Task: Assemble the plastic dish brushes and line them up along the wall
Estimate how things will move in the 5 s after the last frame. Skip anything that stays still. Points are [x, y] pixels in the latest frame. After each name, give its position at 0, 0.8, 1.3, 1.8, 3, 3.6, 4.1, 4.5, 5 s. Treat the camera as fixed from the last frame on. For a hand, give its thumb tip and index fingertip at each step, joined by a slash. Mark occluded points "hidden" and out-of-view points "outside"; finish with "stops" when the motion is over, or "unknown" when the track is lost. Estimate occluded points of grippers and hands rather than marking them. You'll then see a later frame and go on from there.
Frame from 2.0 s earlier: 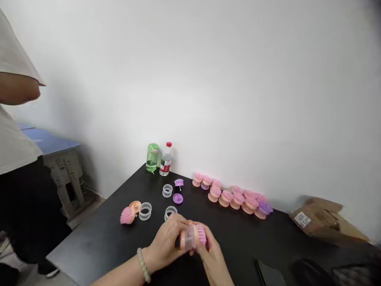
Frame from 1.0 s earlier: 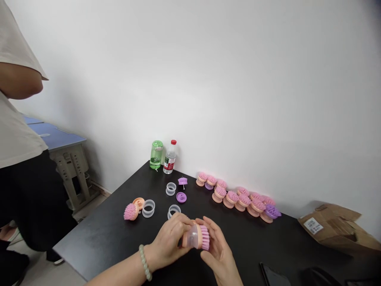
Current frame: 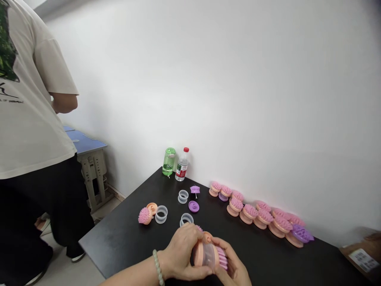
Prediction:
pink brush head: [220, 258] [217, 266] [239, 250] [210, 270] [211, 257] [211, 257] [204, 264] [189, 206] [162, 196]
clear plastic ring: [208, 255] [204, 256] [195, 222] [195, 235] [195, 235] [181, 250] [179, 251] [160, 187] [158, 189]
peach brush cap: [199, 254] [195, 247] [188, 231] [199, 249] [235, 256] [223, 269] [215, 267] [187, 200] [179, 198]
left hand: [213, 272]/[206, 247] [209, 250]/[199, 246] [191, 220]/[190, 222] [202, 260]/[201, 234] [197, 223]/[190, 232] [177, 263]/[189, 247] [179, 267]/[185, 245] [159, 192]/[163, 183] [155, 199]/[162, 184]
right hand: [213, 263]/[210, 240] [205, 273]/[209, 252] [232, 248]/[239, 235] outside/[199, 259] [233, 259]/[233, 247] outside/[211, 245] [209, 269]/[200, 255] [187, 206]/[184, 200] [166, 201]/[165, 191]

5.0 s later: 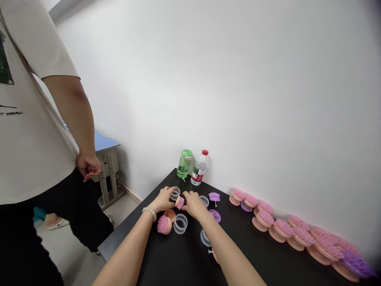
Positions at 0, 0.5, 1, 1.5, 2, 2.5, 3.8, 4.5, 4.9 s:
peach brush cap: [200, 207] [192, 204] stops
pink brush head: [265, 218] [259, 222] [253, 226] [280, 278] outside outside outside hidden hidden
clear plastic ring: [261, 223] [259, 235] [256, 248] [253, 265] [244, 278] [244, 277] [234, 256] [240, 269] [244, 276]
peach brush cap: [259, 226] [253, 229] [247, 233] [251, 271] [242, 279] [242, 279] [253, 277] outside outside
left hand: [172, 205]/[178, 188] [171, 192]/[175, 182] [207, 214]/[215, 214] outside/[264, 270] outside/[252, 279] outside/[252, 278] outside/[241, 250] outside/[238, 260] [257, 267]/[238, 265]
right hand: [184, 208]/[182, 197] [251, 213]/[248, 203] [255, 232]/[251, 222] [273, 277]/[265, 258] outside/[263, 262] outside/[256, 263] outside/[255, 259] outside/[244, 261] outside/[259, 284]

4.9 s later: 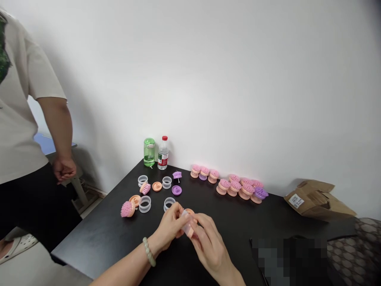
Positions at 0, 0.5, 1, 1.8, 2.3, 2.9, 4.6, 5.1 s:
pink brush head: hidden [200, 244] [200, 244] [162, 264] [142, 243] [144, 241] stops
clear plastic ring: [186, 222] [157, 211] [141, 229] [139, 222] stops
peach brush cap: [192, 229] [190, 235] [156, 233] [159, 226] stops
pink brush head: [204, 171] [204, 171] [204, 171] [204, 171] [204, 171] [204, 171] [203, 186] [205, 218]
clear plastic ring: hidden hidden hidden hidden hidden hidden [200, 190] [197, 224]
purple brush cap: [203, 177] [203, 177] [203, 177] [203, 177] [203, 177] [203, 177] [200, 193] [193, 228]
left hand: [191, 212]/[183, 217] [157, 201]/[153, 206] [140, 237]/[148, 220] [132, 232]/[134, 223] [154, 265]/[148, 226] [150, 250]/[149, 225] unknown
right hand: [196, 232]/[188, 221] [192, 240]/[188, 236] [164, 248]/[154, 232] [165, 272]/[157, 251] [156, 250]/[149, 232] [188, 242]/[184, 227] [202, 188]/[201, 183] [200, 218]/[204, 207]

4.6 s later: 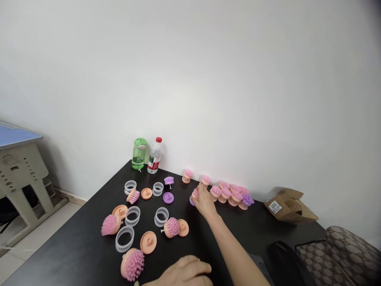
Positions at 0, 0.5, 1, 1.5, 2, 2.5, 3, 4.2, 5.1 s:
pink brush head: [196, 194] [205, 236] [200, 246] [203, 250] [205, 257] [218, 241] [219, 243] [230, 251] [230, 251]
clear plastic ring: [194, 198] [195, 242] [189, 250] [191, 254] [194, 261] [201, 268] [190, 243] [180, 252] hidden
purple brush cap: [192, 201] [191, 248] [185, 256] [186, 261] [188, 268] outside [199, 256] [190, 255] [214, 236]
right hand: [195, 195]/[195, 191] [200, 235]/[201, 219] [193, 251]/[190, 239] [199, 261]/[193, 237] [199, 276]/[191, 242] [212, 251]/[208, 234] [204, 240]/[203, 222] [197, 274]/[197, 236] [207, 240]/[211, 229]

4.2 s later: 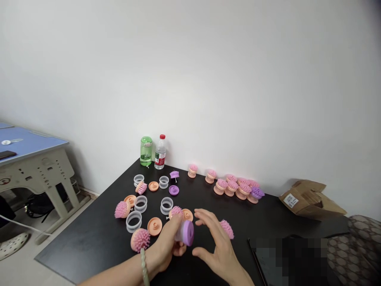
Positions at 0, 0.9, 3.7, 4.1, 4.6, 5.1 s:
clear plastic ring: [180, 231] hidden [194, 256] stops
purple brush cap: [188, 233] [211, 218] [188, 189] stops
purple brush head: [257, 192] [257, 192] [199, 226] [192, 226] [194, 229] [194, 230]
clear cup with peach cap: [252, 199] [252, 199] [186, 235] [183, 231] stops
right hand: [194, 248]/[194, 216] [206, 223]/[210, 213] [194, 229]/[195, 215] [186, 231]/[185, 217] [191, 239]/[192, 213] [190, 238]/[193, 210]

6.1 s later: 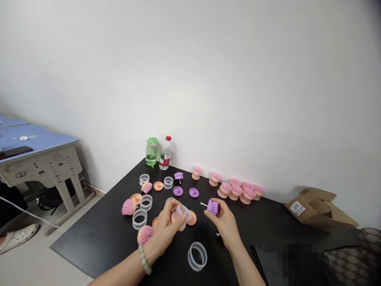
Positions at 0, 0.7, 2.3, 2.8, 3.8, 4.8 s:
pink brush head: [227, 232] [227, 232] [227, 232] [227, 232] [190, 234] [174, 218]
clear plastic ring: [197, 256] [197, 256] [197, 256] [197, 256] [169, 242] [161, 227]
purple brush head: [212, 207] [198, 197] [196, 184] stops
clear cup with peach cap: [181, 216] [183, 219] [201, 195] [198, 192] stops
pink brush head: [179, 213] [179, 213] [179, 213] [179, 213] [179, 213] [165, 207]
peach brush cap: [191, 218] [191, 218] [191, 218] [191, 218] [185, 218] [171, 198]
left hand: [186, 213]/[182, 209] [190, 224]/[187, 215] [188, 234]/[189, 216] [175, 206]/[175, 201] [165, 270]/[178, 233] [166, 228]/[174, 212]
right hand: [205, 209]/[210, 200] [196, 200]/[199, 194] [198, 195]/[201, 192] [213, 208]/[215, 199] [182, 256]/[182, 211] [191, 203]/[195, 189]

